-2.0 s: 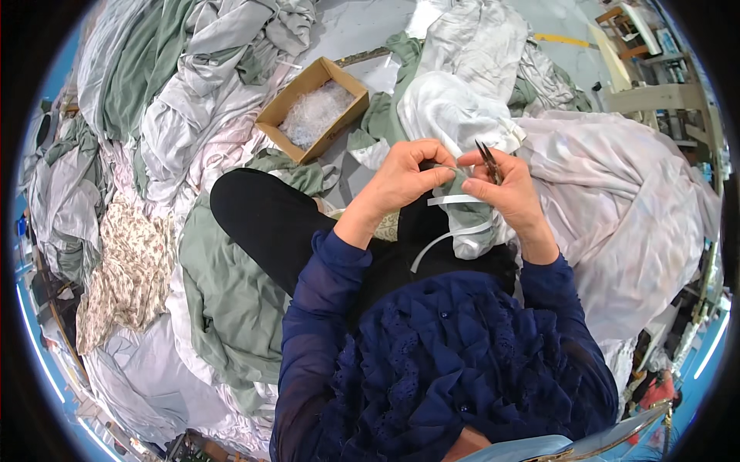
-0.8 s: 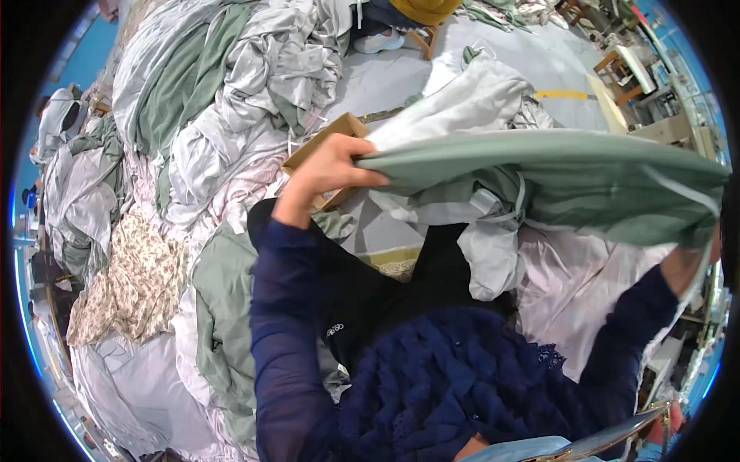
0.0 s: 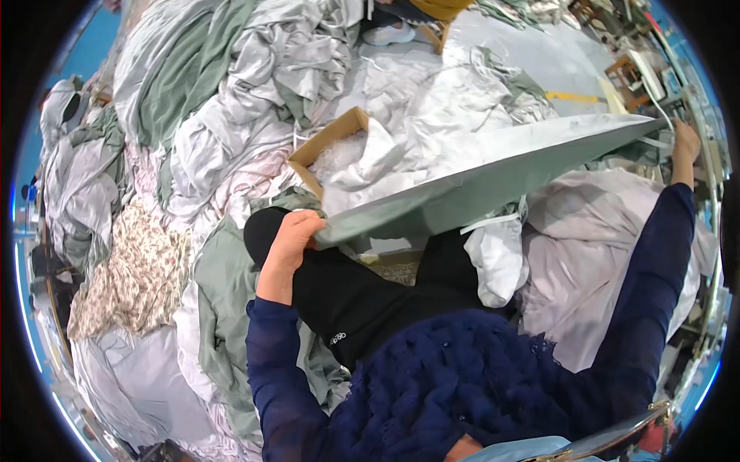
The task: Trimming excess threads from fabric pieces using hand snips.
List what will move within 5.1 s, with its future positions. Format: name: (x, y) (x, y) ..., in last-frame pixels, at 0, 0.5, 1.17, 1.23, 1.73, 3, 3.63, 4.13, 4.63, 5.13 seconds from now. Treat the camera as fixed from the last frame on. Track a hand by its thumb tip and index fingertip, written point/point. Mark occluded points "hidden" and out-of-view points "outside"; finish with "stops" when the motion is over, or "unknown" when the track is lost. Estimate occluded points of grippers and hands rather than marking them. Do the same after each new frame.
small dark thread snips: hidden hidden hidden hidden hidden (621, 179) (584, 182) (585, 183) (584, 184) (589, 173)
green and white fabric cover with ties: (474, 173) (493, 189) (486, 200) (471, 193) (487, 182) (480, 172) (480, 170) (481, 172) (474, 185) (497, 176)
left hand: (322, 216)/(319, 229) (439, 196)/(438, 175) (320, 129)/(306, 126) (304, 138)/(278, 133) (418, 209)/(417, 192) (223, 200)/(218, 203) (493, 208)/(491, 197) (487, 200)/(483, 196) (416, 150)/(417, 156) (487, 198)/(480, 147)
right hand: (677, 117)/(681, 124) (657, 145)/(660, 146) (659, 151)/(663, 151) (649, 141)/(652, 144) (664, 148)/(668, 157) (619, 185)/(624, 187) (580, 185)/(587, 185) (581, 186)/(587, 187) (580, 187)/(587, 188) (581, 175)/(587, 179)

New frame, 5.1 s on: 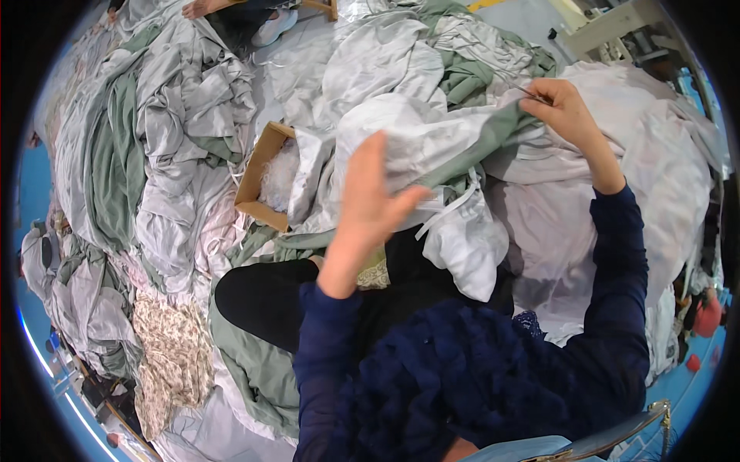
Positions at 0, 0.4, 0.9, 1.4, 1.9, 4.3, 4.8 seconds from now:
small dark thread snips: (536, 97) (549, 56) (453, 100) (450, 112) (455, 109) (421, 240) hidden
green and white fabric cover with ties: (422, 148) (418, 137) (393, 154) (392, 151) (392, 156) (326, 262) (350, 315)
left hand: (414, 186)/(381, 134) (447, 173)/(439, 165) (372, 185)/(369, 191) (397, 178)/(395, 174) (381, 181)/(376, 180) (281, 364)/(256, 354) (262, 365)/(266, 352)
right hand: (526, 105)/(537, 106) (525, 69)/(533, 74) (446, 108)/(457, 103) (441, 117)/(453, 115) (445, 116)/(456, 114) (413, 246)/(399, 220) (514, 15)/outside

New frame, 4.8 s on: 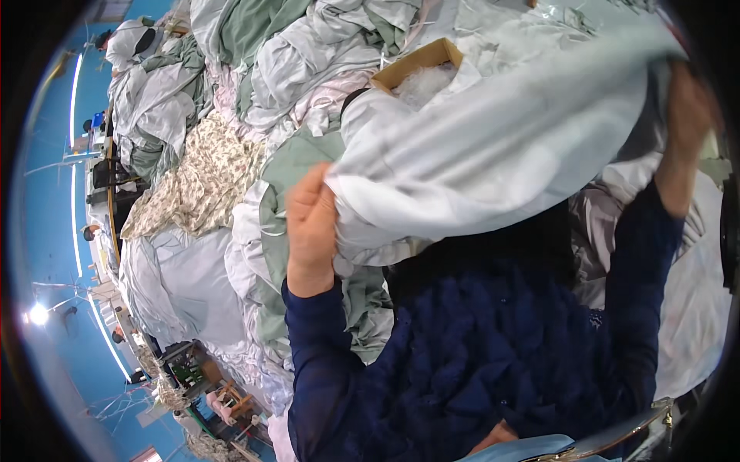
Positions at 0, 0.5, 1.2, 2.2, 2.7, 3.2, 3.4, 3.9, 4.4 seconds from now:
small dark thread snips: hidden hidden (436, 187) (419, 202) (383, 214) (373, 199) (372, 200) (374, 202) (381, 200)
green and white fabric cover with ties: (486, 156) (397, 143) (389, 138) (391, 151) (385, 152) (388, 143) (390, 144) (392, 147) (395, 147)
left hand: (342, 169)/(357, 159) (315, 156)/(331, 144) (384, 211)/(369, 188) (346, 220)/(349, 224) (364, 238)/(359, 233) (356, 237)/(363, 242) (360, 230)/(365, 238) (338, 264)/(339, 270) (379, 243)/(368, 236)
right hand: (669, 58)/(663, 40) (416, 236)/(398, 205) (442, 191)/(432, 185) (418, 215)/(406, 206) (387, 218)/(374, 209) (372, 203)/(360, 195) (374, 203)/(362, 197) (382, 204)/(363, 197) (383, 201)/(370, 197)

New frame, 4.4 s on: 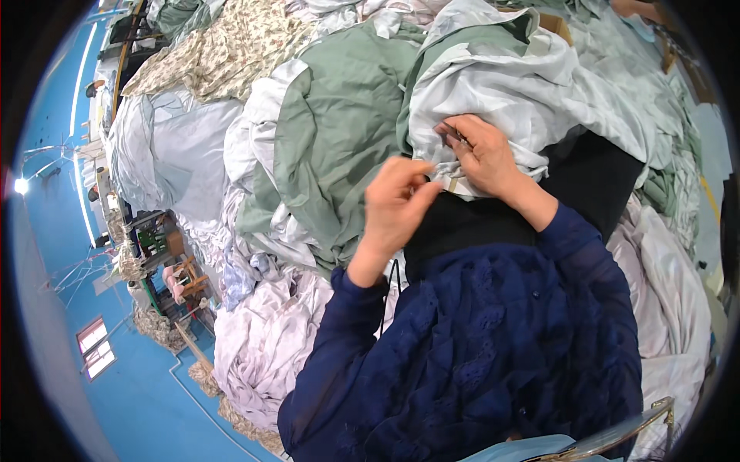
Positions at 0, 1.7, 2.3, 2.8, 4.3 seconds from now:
small dark thread snips: (458, 136) (485, 26) (495, 29) hidden (425, 187)
green and white fabric cover with ties: (503, 92) (477, 76) (483, 85) (502, 70) (535, 96)
left hand: (437, 183)/(429, 170) (417, 69)/(411, 73) (277, 181)/(273, 175) (323, 21)/(323, 32) outside
right hand: (458, 139)/(447, 127) (479, 28)/(484, 27) (488, 29)/(494, 29) (483, 152)/(479, 148) (423, 214)/(423, 214)

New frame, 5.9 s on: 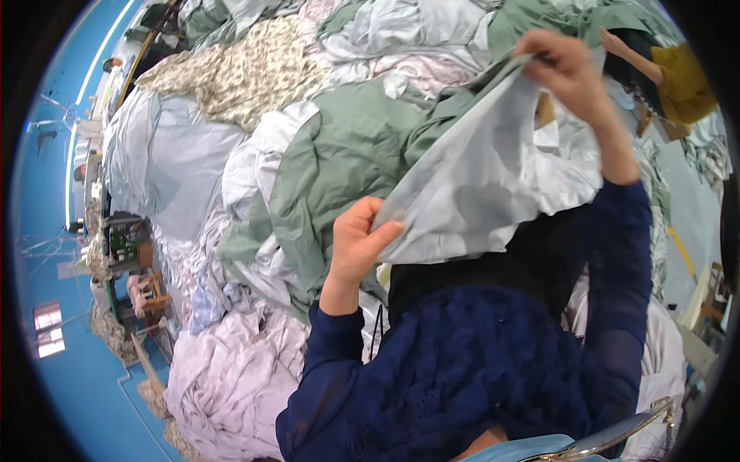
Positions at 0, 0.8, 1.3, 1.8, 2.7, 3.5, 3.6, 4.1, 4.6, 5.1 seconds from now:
small dark thread snips: (541, 59) (609, 161) (625, 199) (629, 202) (619, 192) (594, 228) (591, 230) (603, 170) (594, 155) (605, 158)
green and white fabric cover with ties: (474, 185) (495, 93) (505, 212) (531, 204) (548, 193) (558, 202) (562, 202) (547, 189) (526, 186) (517, 187)
left hand: (399, 222)/(397, 219) (76, 73)/(80, 64) (391, 127)/(381, 130) (535, 145)/(529, 141) (572, 150)/(568, 157) (518, 130)/(516, 132) (516, 132)/(515, 131) (535, 140)/(533, 136) (538, 124)/(534, 131) (469, 121)/(467, 120)

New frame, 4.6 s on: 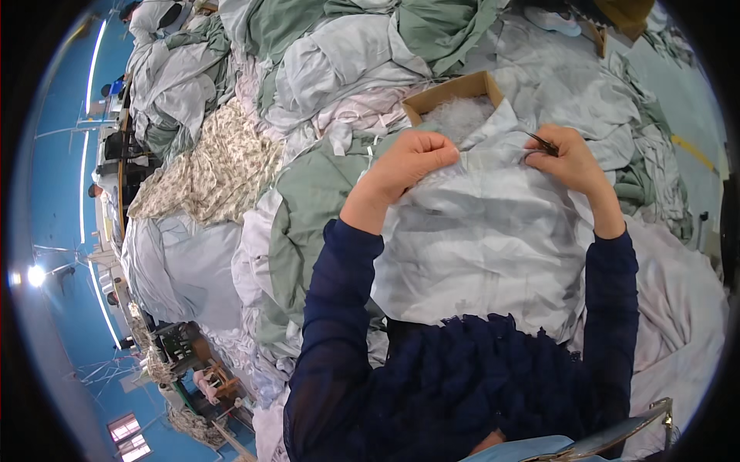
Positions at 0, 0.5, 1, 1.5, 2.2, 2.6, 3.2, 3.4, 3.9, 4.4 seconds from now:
small dark thread snips: (543, 143) (558, 138) (552, 132) (490, 150) (507, 139) (497, 147) (510, 148) (493, 149) (503, 154) (502, 155)
left hand: (454, 155)/(455, 163) (389, 181)/(391, 177) (470, 152)/(467, 144) (471, 156)/(473, 154) (471, 155)/(473, 154) (477, 156)/(481, 155) (475, 155)/(476, 153) (479, 154)/(481, 152) (490, 152)/(494, 150) (489, 152)/(492, 150)
right hand: (530, 163)/(530, 147) (541, 151)/(545, 154) (536, 148)/(543, 151) (481, 154)/(483, 143) (497, 143)/(500, 140) (488, 152)/(490, 145) (497, 152)/(501, 143) (494, 161)/(499, 145) (500, 162)/(503, 152) (503, 161)/(503, 150)

